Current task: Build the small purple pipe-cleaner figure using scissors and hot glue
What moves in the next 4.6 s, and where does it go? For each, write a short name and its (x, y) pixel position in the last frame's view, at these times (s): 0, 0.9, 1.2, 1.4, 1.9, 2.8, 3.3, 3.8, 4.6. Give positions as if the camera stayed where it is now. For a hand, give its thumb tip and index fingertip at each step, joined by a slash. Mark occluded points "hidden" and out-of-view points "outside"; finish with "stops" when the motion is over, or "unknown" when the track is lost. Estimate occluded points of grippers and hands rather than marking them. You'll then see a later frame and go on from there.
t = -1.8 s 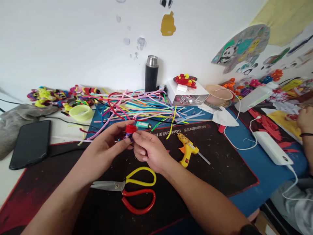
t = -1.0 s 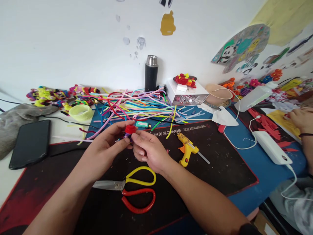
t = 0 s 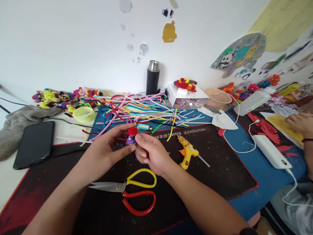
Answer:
left hand: (138, 145)/(136, 128) (134, 138)/(131, 124) (135, 139)/(131, 124) (134, 139)/(131, 124) (135, 138)/(132, 124) (133, 138)/(132, 124) (133, 139)/(132, 124) stops
right hand: (134, 134)/(136, 144) (133, 137)/(135, 138) (133, 138)/(135, 138) (132, 138)/(135, 138) (133, 138)/(135, 139) (134, 139)/(135, 139) (134, 139)/(135, 139) (136, 136)/(135, 137) (135, 137)/(131, 138)

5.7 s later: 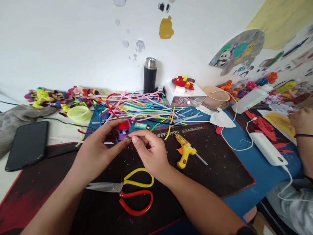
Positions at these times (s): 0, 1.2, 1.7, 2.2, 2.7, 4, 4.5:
purple pipe-cleaner figure with red hat: (123, 131) (126, 133) (128, 134) (128, 134) (128, 135) (130, 133) (127, 131)
left hand: (130, 137)/(125, 123) (131, 139)/(128, 124) (132, 140)/(130, 125) (133, 140)/(131, 125) (132, 140)/(131, 125) (137, 139)/(134, 121) (135, 138)/(132, 120)

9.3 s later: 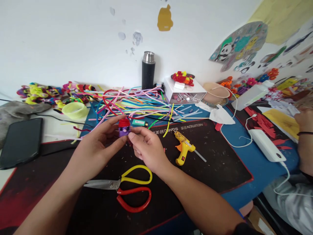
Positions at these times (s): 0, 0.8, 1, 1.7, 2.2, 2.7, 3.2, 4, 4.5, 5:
purple pipe-cleaner figure with red hat: (124, 127) (125, 129) (126, 129) (126, 129) (126, 129) (123, 127) (116, 122) (118, 123) (121, 125) (76, 107)
left hand: (130, 135)/(126, 117) (129, 136)/(126, 117) (128, 137)/(127, 118) (129, 137)/(126, 117) (129, 136)/(127, 118) (130, 134)/(127, 115) (123, 127)/(119, 112) (124, 129)/(119, 113) (128, 130)/(124, 115) (95, 114)/(84, 101)
right hand: (126, 133)/(128, 133) (125, 132)/(130, 134) (125, 132)/(130, 134) (124, 132)/(130, 134) (124, 132)/(129, 135) (125, 132)/(128, 134) (126, 131)/(126, 136) (131, 129)/(131, 132) (136, 127)/(138, 135) (158, 116)/(157, 127)

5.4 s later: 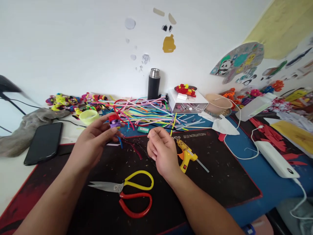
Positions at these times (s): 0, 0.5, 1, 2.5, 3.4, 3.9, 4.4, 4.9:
purple pipe-cleaner figure with red hat: (114, 122) (124, 128) (128, 134) hidden (119, 134) (124, 136) stops
left hand: (122, 127)/(117, 116) (130, 133)/(125, 123) (135, 144)/(132, 127) unknown
right hand: (149, 129)/(150, 139) (148, 130)/(149, 140) (146, 131)/(147, 141) (157, 124)/(159, 138) (129, 141)/(133, 146) (131, 140)/(136, 146) stops

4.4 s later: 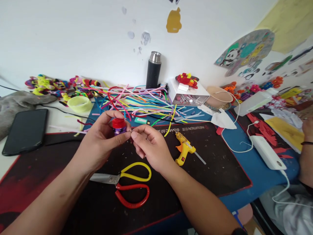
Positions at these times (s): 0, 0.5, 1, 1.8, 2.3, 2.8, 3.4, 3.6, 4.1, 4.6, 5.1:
purple pipe-cleaner figure with red hat: (119, 127) (119, 129) (120, 129) (77, 108) (25, 102) (62, 105) (110, 116) (112, 118) (116, 119) (124, 127) (116, 121)
left hand: (133, 133)/(122, 119) (135, 134)/(125, 120) (135, 134)/(126, 122) (95, 111)/(83, 103) (53, 102)/(20, 107) (89, 106)/(74, 100) (116, 126)/(114, 107) (120, 125)/(119, 108) (125, 126)/(124, 113) (133, 137)/(133, 120) (127, 130)/(125, 114)
right hand: (128, 131)/(133, 137) (128, 132)/(134, 137) (128, 137)/(134, 140) (132, 132)/(138, 138) (148, 121)/(152, 128) (153, 121)/(155, 129) (145, 124)/(148, 132) (146, 125)/(149, 132) (144, 124)/(147, 133) (146, 120)/(149, 128) (148, 121)/(151, 128)

